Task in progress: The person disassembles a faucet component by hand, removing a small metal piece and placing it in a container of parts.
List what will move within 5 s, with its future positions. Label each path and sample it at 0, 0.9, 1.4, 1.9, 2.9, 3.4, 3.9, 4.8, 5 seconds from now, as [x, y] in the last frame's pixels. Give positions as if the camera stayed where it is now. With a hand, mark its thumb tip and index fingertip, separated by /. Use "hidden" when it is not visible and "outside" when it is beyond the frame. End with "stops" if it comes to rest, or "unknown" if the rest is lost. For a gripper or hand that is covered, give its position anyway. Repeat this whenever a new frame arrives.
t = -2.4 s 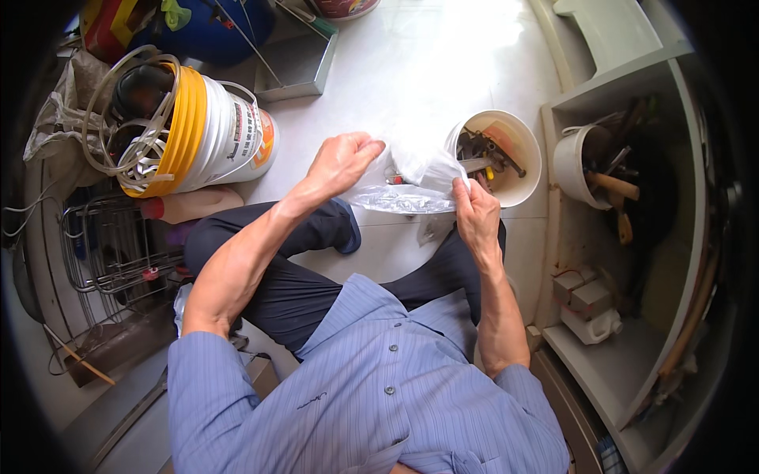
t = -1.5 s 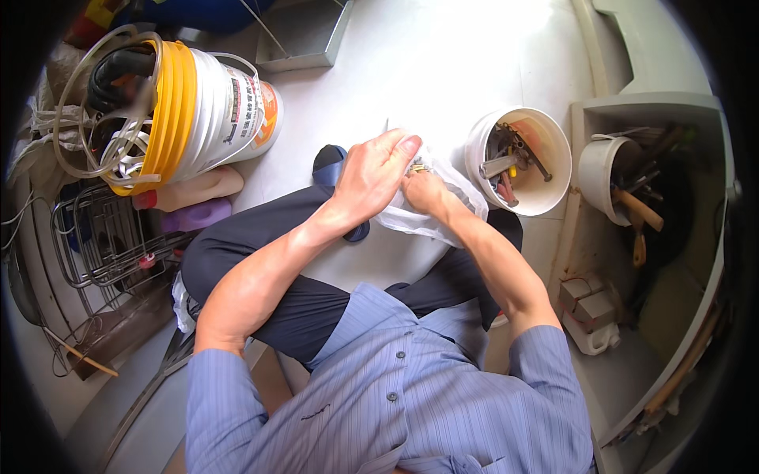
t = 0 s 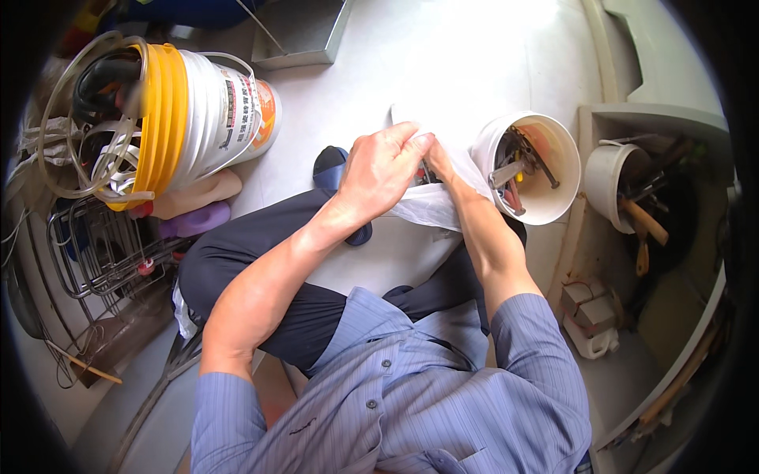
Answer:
clear plastic bag of hardware parts: [433, 178] [453, 189] [449, 194] stops
short silver bolt: hidden [455, 193] [484, 223] [479, 226] [456, 252] [461, 247] [441, 258] [417, 263] [404, 258]
small metal nut: hidden hidden [478, 223] [476, 227] [452, 252] hidden hidden hidden [382, 187]
orange-brown wooden handle: hidden hidden hidden hidden hidden hidden [390, 185] [359, 171] [332, 198]
silver threaded stem with collar: hidden hidden hidden hidden hidden hidden hidden [381, 138] [358, 144]
left hand: [427, 138]/[423, 142] [445, 143]/[439, 129] [467, 232]/[476, 207] [469, 230]/[480, 215] [452, 261]/[458, 252] [451, 254]/[457, 245] [396, 230]/[393, 226] [379, 161]/[374, 150] [355, 168]/[352, 141]
right hand: [415, 142]/[414, 125] [459, 202]/[458, 188] [482, 232]/[515, 207] [476, 235]/[490, 217] [462, 255]/[454, 250] [466, 254]/[458, 246] [447, 265]/[444, 258] [422, 270]/[421, 265] [411, 266]/[412, 258]

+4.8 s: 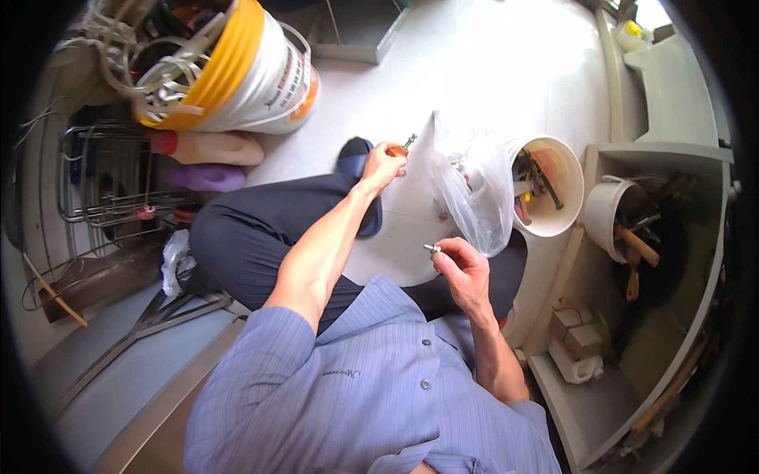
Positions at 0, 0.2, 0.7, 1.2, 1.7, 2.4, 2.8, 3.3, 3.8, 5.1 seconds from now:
short silver bolt: [432, 248] [425, 233] [482, 224] [490, 215] [490, 227] [484, 225] [485, 224] [484, 220] [491, 215] [485, 227]
orange-brown wooden handle: [396, 150] [386, 148] [478, 225] [516, 242] [535, 236] [529, 236] [519, 232] [523, 232] [510, 241] [535, 238]
silver threaded stem with collar: [410, 140] [394, 134] [449, 179] [467, 192] [471, 208] [470, 211] [470, 212] [470, 208] [473, 206] [474, 217]
left hand: [404, 159]/[401, 150] [388, 153]/[389, 131] [433, 186]/[453, 160] [455, 202]/[473, 179] [458, 211]/[471, 198] [457, 211]/[469, 201] [456, 215]/[467, 202] [461, 210]/[475, 191] [462, 212]/[467, 191] [463, 221]/[469, 207]
right hand: [435, 255]/[435, 251] [431, 242]/[433, 234] [483, 235]/[492, 227] [493, 228]/[506, 218] [494, 238]/[506, 230] [482, 235]/[495, 230] [485, 233]/[497, 230] [498, 219]/[486, 241] [492, 222]/[491, 222] [485, 236]/[493, 234]

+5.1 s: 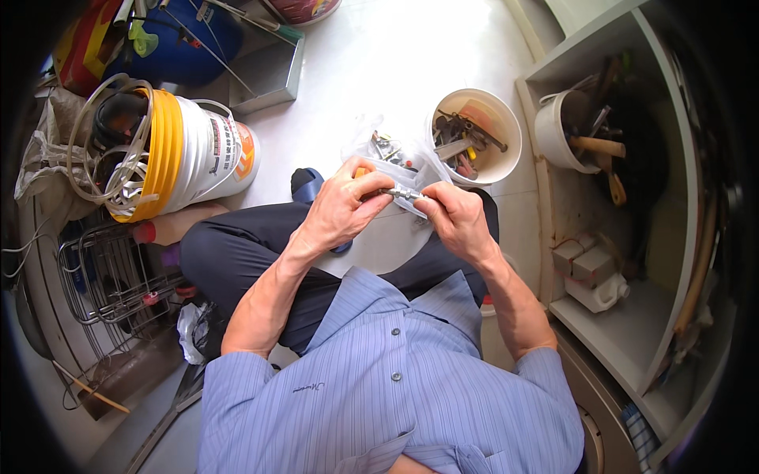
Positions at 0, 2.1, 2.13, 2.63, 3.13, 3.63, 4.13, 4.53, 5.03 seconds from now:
orange-brown wooden handle: [364, 175] [395, 217] [396, 216] [397, 217] [403, 214] [408, 205] [424, 198] [426, 194] [415, 192]
silver threaded stem with collar: [398, 192] [411, 215] [411, 216] [421, 217] [424, 213] [430, 207] [450, 203] [453, 200] [442, 194]
left hand: [390, 199]/[390, 185] [413, 232]/[406, 204] [413, 232]/[406, 204] [413, 230]/[411, 207] [412, 226]/[417, 202] [416, 218]/[425, 191] [431, 213]/[444, 187] [434, 209]/[444, 185] [426, 204]/[431, 184]
right hand: [416, 204]/[424, 198] [419, 210]/[421, 232] [419, 211]/[421, 232] [420, 222]/[422, 212] [421, 218]/[423, 210] [426, 211]/[429, 200] [444, 208]/[448, 195] [445, 203]/[449, 191] [434, 197]/[437, 187]

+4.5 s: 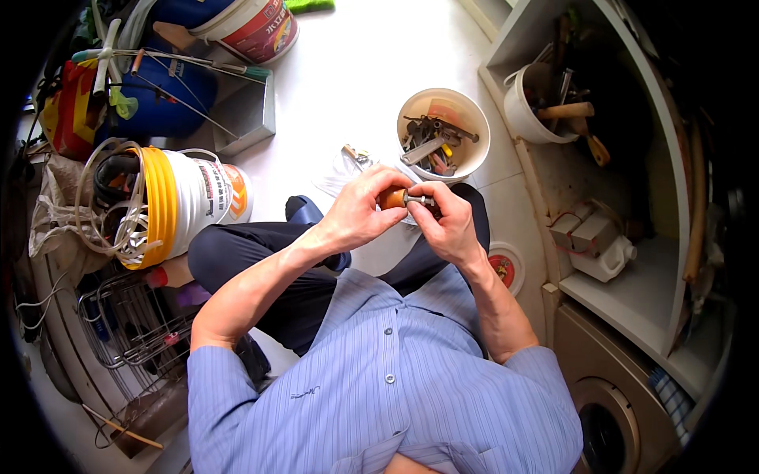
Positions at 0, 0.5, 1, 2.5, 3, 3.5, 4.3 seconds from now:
orange-brown wooden handle: [393, 199] [384, 199] [390, 214] [394, 207] [397, 208] [400, 207] [406, 218]
left hand: [403, 211]/[408, 187] [396, 208]/[399, 188] [407, 223]/[409, 210] [410, 214]/[408, 201] [412, 218]/[416, 198] [415, 217]/[419, 201] [416, 232]/[422, 222]
right hand: [413, 204]/[415, 191] [404, 200]/[405, 190] [412, 216]/[408, 204] [428, 204]/[423, 187] [419, 211]/[423, 196] [416, 213]/[419, 200] [412, 214]/[419, 208]

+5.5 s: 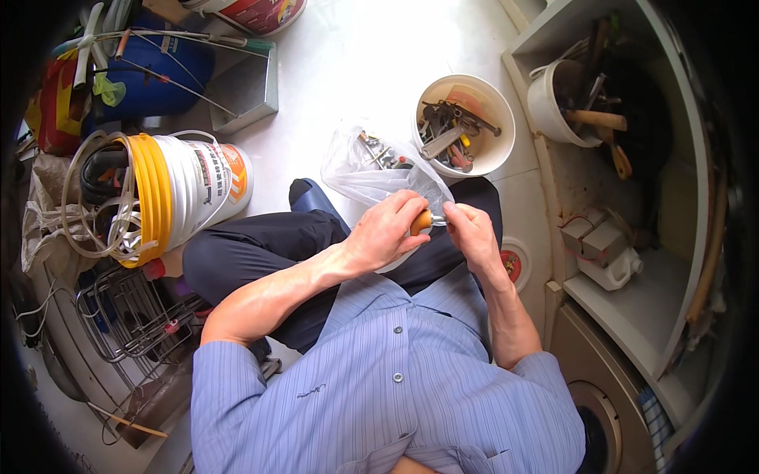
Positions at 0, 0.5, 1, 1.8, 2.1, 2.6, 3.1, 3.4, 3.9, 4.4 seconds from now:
orange-brown wooden handle: [421, 220] [419, 219] [416, 210] [423, 201] [418, 214] [419, 198] [412, 202] [419, 223] [429, 218] [416, 221]
silver threaded stem with collar: [439, 222] [439, 220] [440, 213] [452, 209] [447, 211] [448, 207] [445, 214] [447, 220] [454, 216] [444, 218]
left hand: [425, 239]/[427, 204] [427, 231]/[427, 202] [430, 227]/[431, 210] [430, 214]/[435, 193] [419, 192]/[427, 191] [427, 196]/[435, 188] [428, 204]/[430, 189] [433, 227]/[441, 208] [440, 232]/[441, 190] [419, 191]/[431, 213]
right hand: [447, 204]/[451, 232] [451, 207]/[452, 227] [451, 207]/[454, 227] [447, 209]/[447, 212] [443, 211]/[443, 214] [444, 208]/[445, 209] [441, 215]/[442, 218] [444, 222]/[446, 225] [450, 214]/[451, 219] [442, 222]/[447, 217]

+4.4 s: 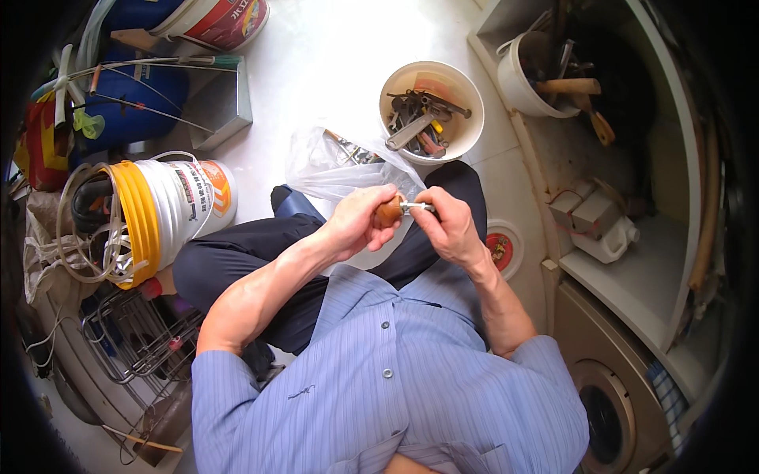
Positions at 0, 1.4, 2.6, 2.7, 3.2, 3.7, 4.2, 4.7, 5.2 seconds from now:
short silver bolt: hidden [464, 186] [419, 216] [416, 213] [412, 210] [409, 202] [404, 202] hidden hidden
orange-brown wooden handle: [388, 212] [406, 226] [404, 205] [407, 206] [406, 204] [402, 202] [399, 200] [410, 213] hidden
silver threaded stem with collar: [416, 206] hidden hidden hidden hidden [482, 199] stops
left hand: [387, 182]/[403, 203] [419, 203]/[427, 215] [401, 176]/[422, 190] [401, 177]/[421, 188] [400, 177]/[418, 185] [396, 175]/[412, 183] [395, 176]/[408, 183] [411, 186]/[419, 193] [409, 195]/[412, 196]
right hand: [414, 211]/[419, 205] [474, 181]/[467, 162] [433, 219]/[431, 205] [428, 219]/[428, 206] [416, 214]/[419, 206] [405, 208]/[419, 206] [409, 205]/[416, 208] [420, 205]/[417, 219] [415, 213]/[406, 236]

